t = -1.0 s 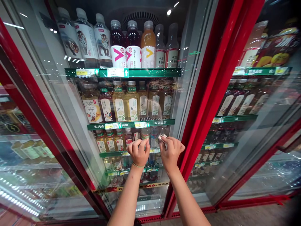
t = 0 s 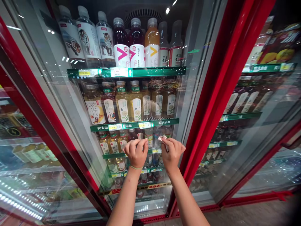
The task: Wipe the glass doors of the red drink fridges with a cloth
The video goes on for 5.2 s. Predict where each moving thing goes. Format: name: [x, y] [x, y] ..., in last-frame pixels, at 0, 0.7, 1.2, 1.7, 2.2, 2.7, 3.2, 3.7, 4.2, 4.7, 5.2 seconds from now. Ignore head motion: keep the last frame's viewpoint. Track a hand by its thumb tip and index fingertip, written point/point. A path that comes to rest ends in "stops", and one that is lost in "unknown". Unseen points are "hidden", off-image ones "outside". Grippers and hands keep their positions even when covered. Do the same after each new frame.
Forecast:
small crumpled white wipe: [162, 139] [156, 141] [147, 139] [149, 141] [142, 140] [149, 141] [136, 142] [135, 140] [143, 142] [132, 146] [133, 144]
left hand: [145, 140]/[146, 140] [138, 142]/[139, 141] [137, 143]/[138, 141] [135, 142]/[136, 141] [131, 142]/[133, 140] [130, 142]/[131, 141] [124, 143]/[125, 142] [118, 145]/[120, 144] stops
right hand: [161, 141]/[160, 139] [155, 142]/[154, 141] [150, 142]/[149, 141] [149, 143]/[147, 141] [146, 142]/[143, 141] [148, 144]/[144, 142] [141, 144]/[136, 142] [136, 146]/[133, 142] [142, 145]/[139, 141] [138, 145]/[133, 143] [134, 146]/[132, 141]

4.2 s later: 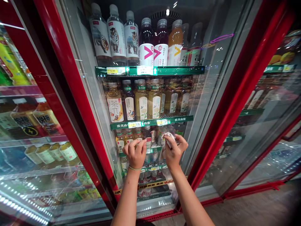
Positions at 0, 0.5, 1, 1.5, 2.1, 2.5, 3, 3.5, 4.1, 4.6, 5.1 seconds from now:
small crumpled white wipe: [168, 138] [158, 142] [159, 140] [158, 143] [160, 141] [153, 144] [154, 138] [146, 144] [144, 145] [145, 142] [136, 143]
left hand: [143, 142]/[145, 140] [143, 142]/[145, 140] [143, 142]/[145, 141] [143, 142]/[144, 141] [143, 142]/[144, 141] [139, 141]/[141, 139] [138, 142]/[139, 141] [137, 142]/[138, 141] [132, 143]/[133, 141] [131, 144]/[132, 142] [129, 144]/[131, 142]
right hand: [166, 141]/[163, 137] [162, 141]/[159, 139] [158, 142]/[159, 136] [158, 142]/[156, 137] [157, 141]/[155, 137] [155, 142]/[152, 138] [153, 143]/[150, 138] [149, 146]/[145, 141] [146, 145]/[142, 140] [143, 145]/[140, 141] [140, 145]/[136, 141]

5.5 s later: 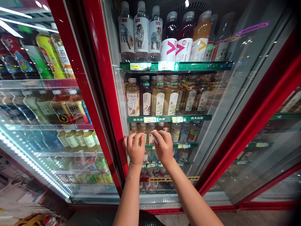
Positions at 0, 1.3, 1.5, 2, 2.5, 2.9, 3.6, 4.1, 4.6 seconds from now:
small crumpled white wipe: [154, 135] [150, 132] [145, 141] [143, 134] [133, 139] [134, 136] [128, 135] [128, 134] [129, 141]
left hand: [142, 136]/[143, 134] [138, 136]/[139, 135] [136, 136]/[137, 134] [128, 136]/[129, 133] [125, 136]/[127, 133] [122, 136]/[124, 132] [121, 136]/[122, 133] stops
right hand: [156, 139]/[153, 134] [151, 138]/[147, 132] [148, 139]/[144, 134] [142, 138]/[138, 132] [137, 139]/[133, 134] [136, 138]/[131, 133] [132, 138]/[127, 133] [129, 138]/[126, 133] [131, 140]/[126, 135]

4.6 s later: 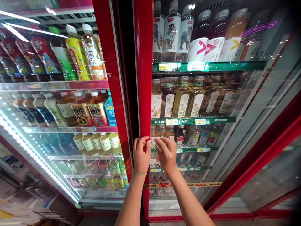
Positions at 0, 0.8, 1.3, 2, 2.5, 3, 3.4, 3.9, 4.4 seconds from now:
small crumpled white wipe: [158, 144] [156, 144] [155, 142] [157, 143] [172, 143] [179, 143] [194, 141] [194, 140] [210, 139]
left hand: [147, 141]/[149, 138] [147, 141]/[149, 138] [147, 141]/[149, 137] [149, 140]/[149, 138] [155, 142]/[156, 140] [165, 142]/[168, 139] [173, 140]/[176, 138] [180, 138]/[184, 136] [191, 138]/[194, 136]
right hand: [158, 143]/[153, 138] [158, 144]/[154, 139] [159, 144]/[155, 139] [162, 144]/[158, 140] [170, 143]/[167, 138] [179, 143]/[177, 138] [188, 142]/[188, 136] [195, 139]/[195, 134] [206, 140]/[206, 135]

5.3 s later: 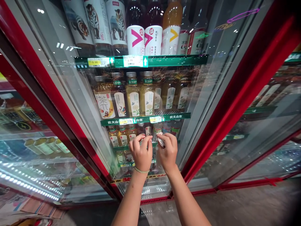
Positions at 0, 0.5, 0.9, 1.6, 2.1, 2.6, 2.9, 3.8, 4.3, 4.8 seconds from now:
small crumpled white wipe: [160, 139] [169, 139] [171, 138] [185, 136] [192, 137] [188, 132] [190, 133] [198, 134] [180, 136] [176, 135]
left hand: [148, 140]/[151, 137] [155, 138]/[158, 136] [161, 138]/[164, 135] [169, 138]/[172, 135] [173, 138]/[177, 135] [172, 138]/[176, 135] [171, 138]/[176, 135] [170, 140]/[177, 136] [167, 140]/[172, 137] [157, 140]/[161, 136]
right hand: [161, 141]/[159, 136] [169, 139]/[167, 135] [173, 140]/[170, 134] [185, 138]/[183, 134] [191, 140]/[193, 132] [188, 142]/[195, 132] [191, 142]/[192, 132] [193, 142]/[199, 132] [183, 144]/[187, 133] [173, 145]/[175, 134]

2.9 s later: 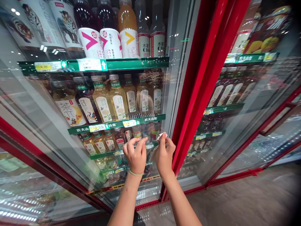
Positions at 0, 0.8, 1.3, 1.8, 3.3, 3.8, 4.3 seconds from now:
small crumpled white wipe: [161, 136] [168, 136] [152, 139] [147, 138] [141, 143] [165, 136] [166, 135]
left hand: [142, 142]/[146, 138] [141, 145]/[146, 140] [137, 145]/[142, 141] [126, 145]/[130, 141] [126, 146]/[129, 142] [135, 146]/[138, 141] [142, 146]/[146, 141]
right hand: [162, 144]/[164, 134] [163, 145]/[169, 134] [155, 147]/[156, 135] [145, 149]/[145, 138] [145, 149]/[137, 140] [162, 147]/[165, 134] [163, 147]/[168, 134]

